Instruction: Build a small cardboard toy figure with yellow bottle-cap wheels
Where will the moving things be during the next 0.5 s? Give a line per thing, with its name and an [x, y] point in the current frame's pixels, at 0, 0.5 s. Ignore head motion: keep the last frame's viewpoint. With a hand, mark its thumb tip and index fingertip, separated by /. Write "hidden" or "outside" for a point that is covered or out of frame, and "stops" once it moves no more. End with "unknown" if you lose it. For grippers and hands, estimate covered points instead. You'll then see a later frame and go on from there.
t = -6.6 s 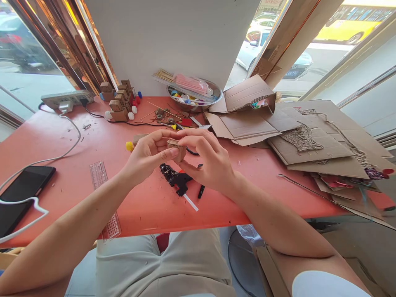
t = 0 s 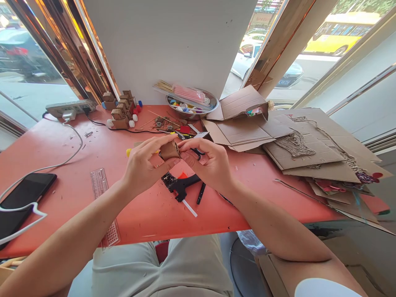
left hand: [178, 157]/[175, 141] [173, 157]/[167, 142]

